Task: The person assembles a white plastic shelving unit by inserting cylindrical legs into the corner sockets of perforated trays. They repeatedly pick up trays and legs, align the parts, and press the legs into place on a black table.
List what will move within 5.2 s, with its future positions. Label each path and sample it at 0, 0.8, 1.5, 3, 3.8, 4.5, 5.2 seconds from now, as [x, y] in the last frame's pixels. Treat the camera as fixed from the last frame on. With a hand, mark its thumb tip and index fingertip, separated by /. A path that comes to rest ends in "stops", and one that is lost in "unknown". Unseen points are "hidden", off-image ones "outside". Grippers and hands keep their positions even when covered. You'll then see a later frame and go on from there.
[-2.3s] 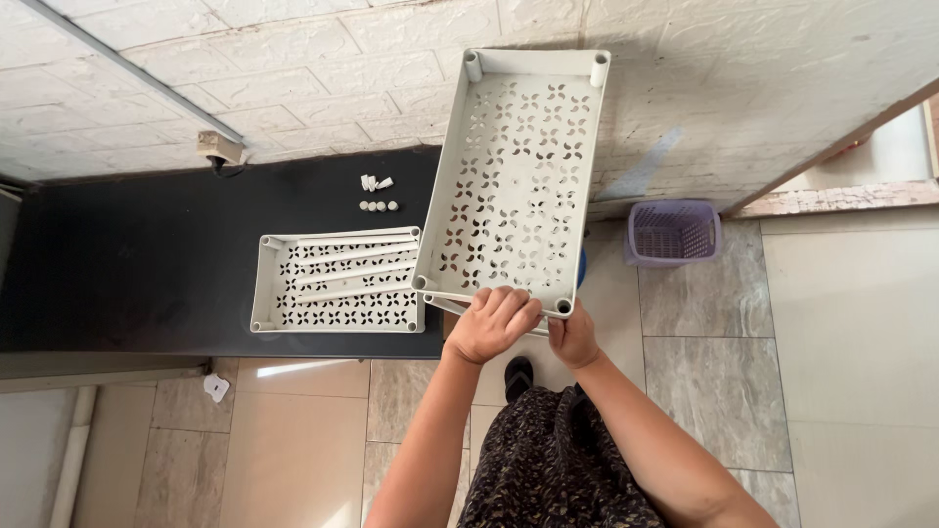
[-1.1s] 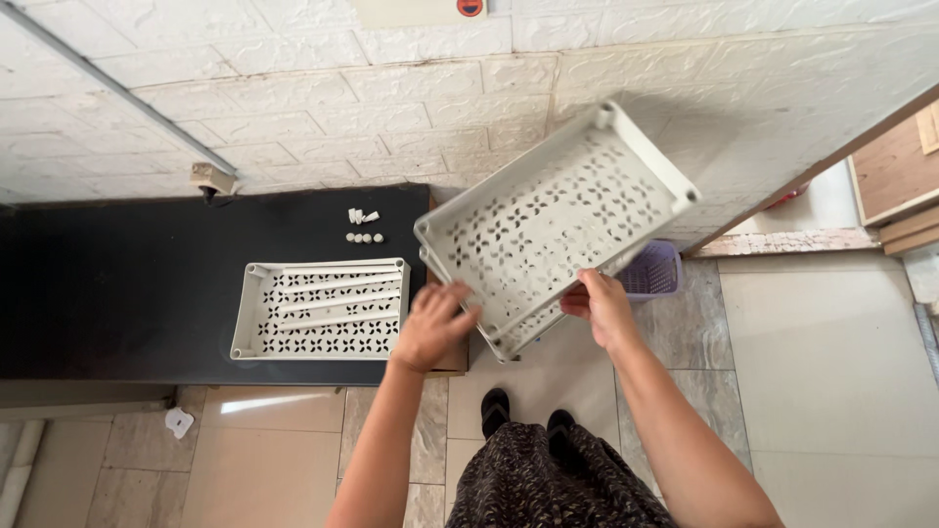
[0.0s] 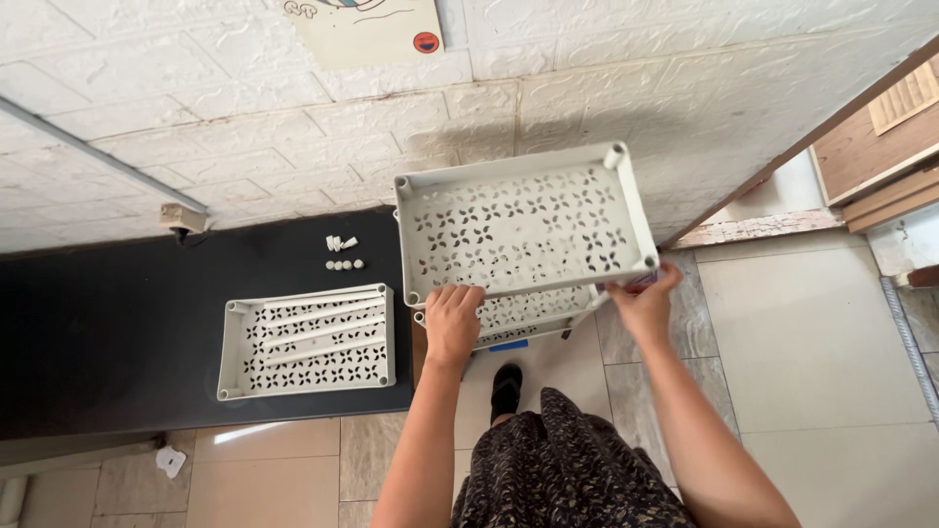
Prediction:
white perforated tray: [521, 227] [512, 205] [527, 200] [531, 191] [516, 212] [453, 251] [310, 351]
white plastic shelving unit: [516, 315] [516, 294] [474, 288] stops
left hand: [471, 300]/[481, 299] [455, 277]/[464, 265] [595, 262]/[608, 244] [621, 254]/[632, 230] [600, 288]/[617, 271] [550, 331]/[562, 325] [321, 425]/[290, 407]
right hand: [612, 280]/[639, 275] [614, 256]/[610, 262] [631, 255]/[631, 241] [614, 264]/[614, 259] [600, 266]/[612, 249] [607, 256]/[613, 248] [405, 350]/[406, 333]

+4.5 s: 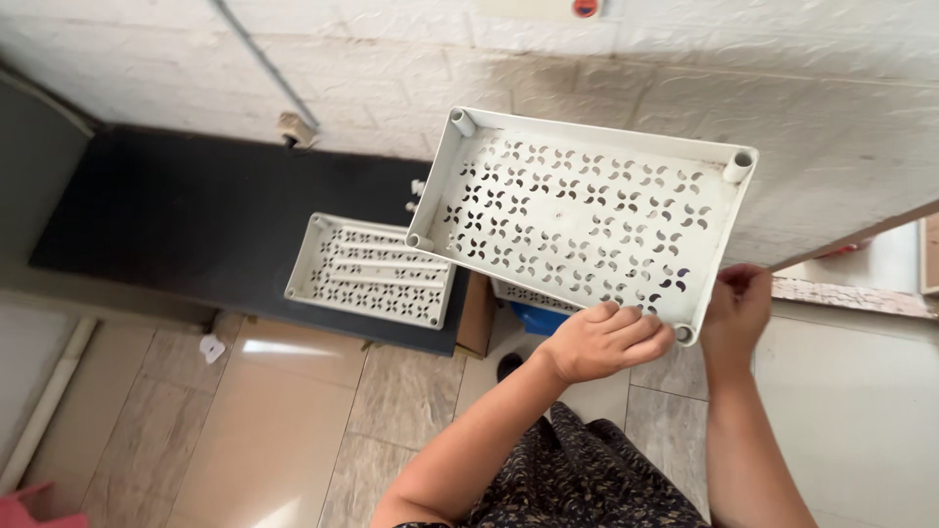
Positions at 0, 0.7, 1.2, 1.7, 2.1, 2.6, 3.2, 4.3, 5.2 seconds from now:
white perforated tray: [575, 220] [383, 274] [355, 254] [355, 259] [358, 262] [362, 265] [345, 257] [354, 275] [336, 258]
white perforated tray holding legs: [373, 271] [373, 271] [373, 271] [373, 271] [373, 271] [373, 271] [373, 271] [373, 271] [336, 179]
left hand: [648, 331]/[667, 329] [388, 342]/[369, 316] [293, 287]/[288, 292] [304, 290]/[291, 291] [313, 296]/[300, 298] [316, 300]/[305, 300] [365, 308]/[333, 309] [402, 335]/[405, 330] [327, 311]/[316, 305]
right hand: [719, 278]/[728, 271] [479, 301]/[482, 286] [435, 291]/[439, 277] [438, 297]/[449, 275] [442, 298]/[456, 273] [445, 302]/[456, 278] [421, 259]/[433, 224] [421, 230]/[424, 230] [419, 273]/[425, 273]

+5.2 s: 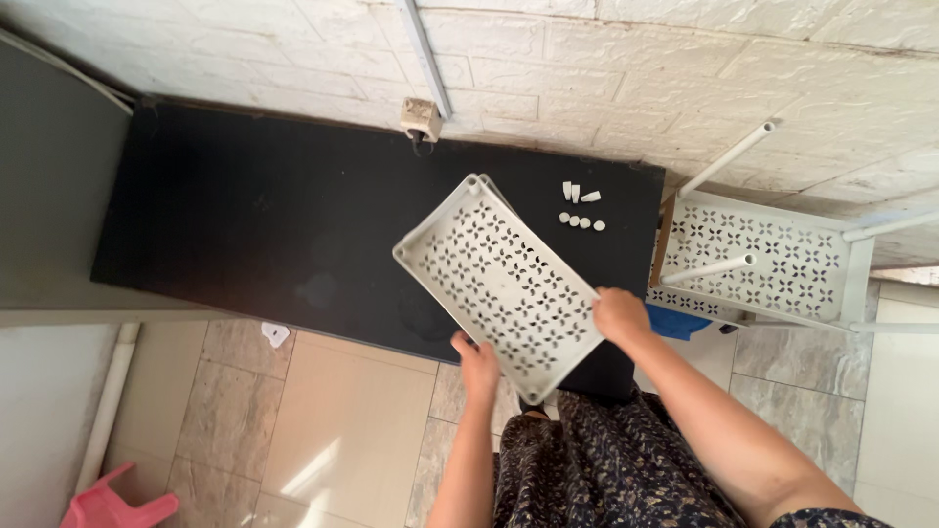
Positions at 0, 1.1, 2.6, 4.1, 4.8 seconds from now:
white perforated tray: [502, 286] [511, 235] [522, 235] stops
white perforated tray holding legs: [494, 191] hidden hidden [597, 266] [597, 266]
white cylindrical leg: [709, 268] [709, 268] [709, 268] [797, 286] [837, 265]
left hand: [483, 341]/[464, 332] [444, 249]/[445, 228] [664, 323]/[673, 299] [716, 301]/[702, 289] [709, 303]/[698, 284]
right hand: [595, 301]/[596, 298] [540, 310]/[545, 336] [746, 329]/[767, 324] [791, 280]/[778, 281] [849, 250]/[843, 257]

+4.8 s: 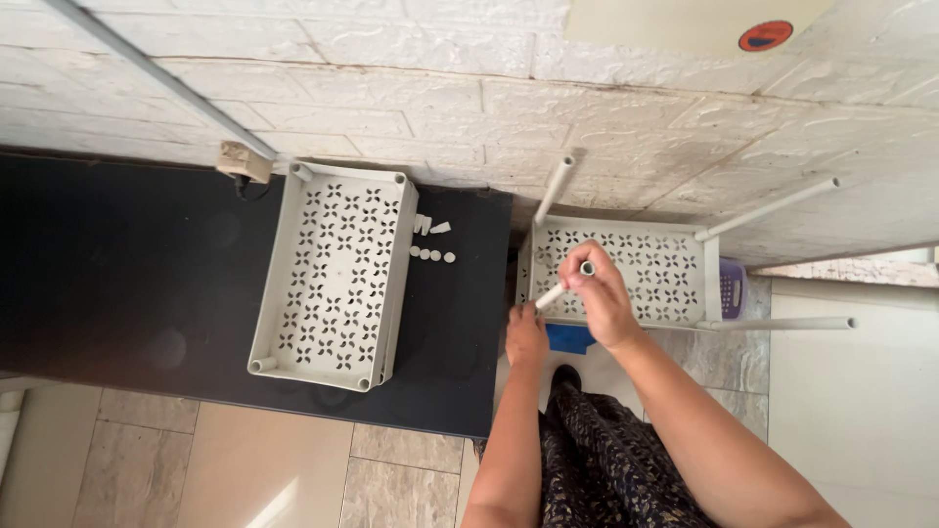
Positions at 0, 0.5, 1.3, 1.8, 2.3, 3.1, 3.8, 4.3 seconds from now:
white cylindrical leg: [562, 287] [534, 276] [356, 280] [389, 257] [385, 265] stops
white cylindrical leg: [553, 189] [553, 189] [553, 189] [553, 189] [553, 189] [554, 213] [556, 218] [561, 223]
left hand: [541, 320]/[532, 303] [529, 319]/[522, 307] [353, 325]/[346, 311] [379, 294]/[373, 285] [409, 292]/[408, 281] [530, 316]/[521, 296] stops
right hand: [571, 272]/[574, 279] [581, 254]/[575, 255] [332, 251]/[344, 231] [380, 334]/[392, 306] [479, 319]/[480, 313] [552, 202]/[559, 195] [536, 200]/[547, 223] [558, 190]/[557, 222]

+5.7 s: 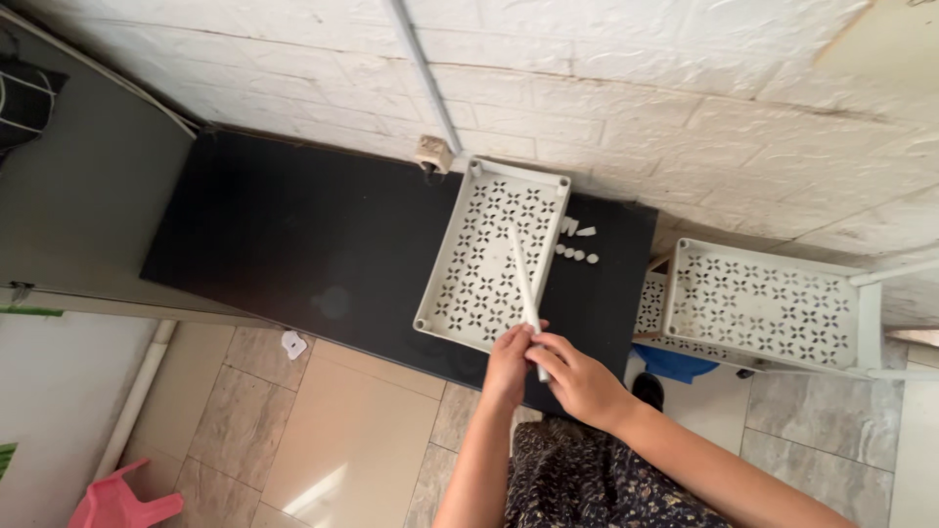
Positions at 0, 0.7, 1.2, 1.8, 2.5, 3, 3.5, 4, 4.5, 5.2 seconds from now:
white cylindrical leg: [527, 298] [533, 282] stops
white cylindrical leg: [902, 374] [902, 374] [902, 374] [902, 374] outside outside outside outside [841, 391] [500, 263]
left hand: [527, 328]/[543, 326] [519, 321]/[515, 305] [613, 337]/[625, 329] [796, 411]/[805, 403] [773, 400]/[771, 399] [766, 394]/[767, 394] [770, 395]/[771, 386] [761, 401]/[767, 367] [712, 410]/[704, 371] [492, 306]/[483, 284]
right hand: [549, 378]/[531, 353] [534, 392]/[532, 364] [645, 377]/[651, 367] outside outside outside outside outside [784, 316]/[797, 301] [587, 338]/[586, 330]

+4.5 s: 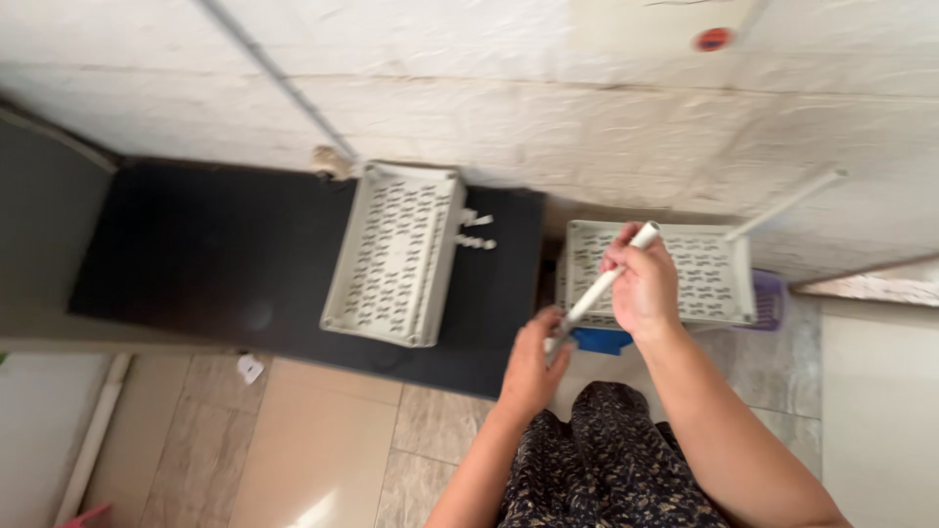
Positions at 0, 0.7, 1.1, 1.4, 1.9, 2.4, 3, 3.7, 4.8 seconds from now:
white cylindrical leg: [599, 290] [398, 240] [427, 267] stops
white cylindrical leg: [785, 205] [785, 205] [785, 205] [785, 205] [785, 205] [816, 218] [840, 253] [835, 244] [519, 287]
left hand: [567, 345]/[558, 311] [407, 287]/[399, 267] [417, 297]/[420, 276] [451, 280]/[453, 255] [639, 293]/[650, 265] [714, 325]/[719, 301] [722, 361]/[717, 332] [721, 360]/[716, 330] [527, 297]/[535, 290]
right hand: [615, 254]/[623, 239] [479, 302]/[481, 296] [506, 305]/[508, 299] [568, 302]/[564, 299] [810, 239]/[819, 242] [842, 202]/[853, 199] [874, 217]/[860, 247] [839, 217]/[835, 236] [555, 350]/[543, 325]

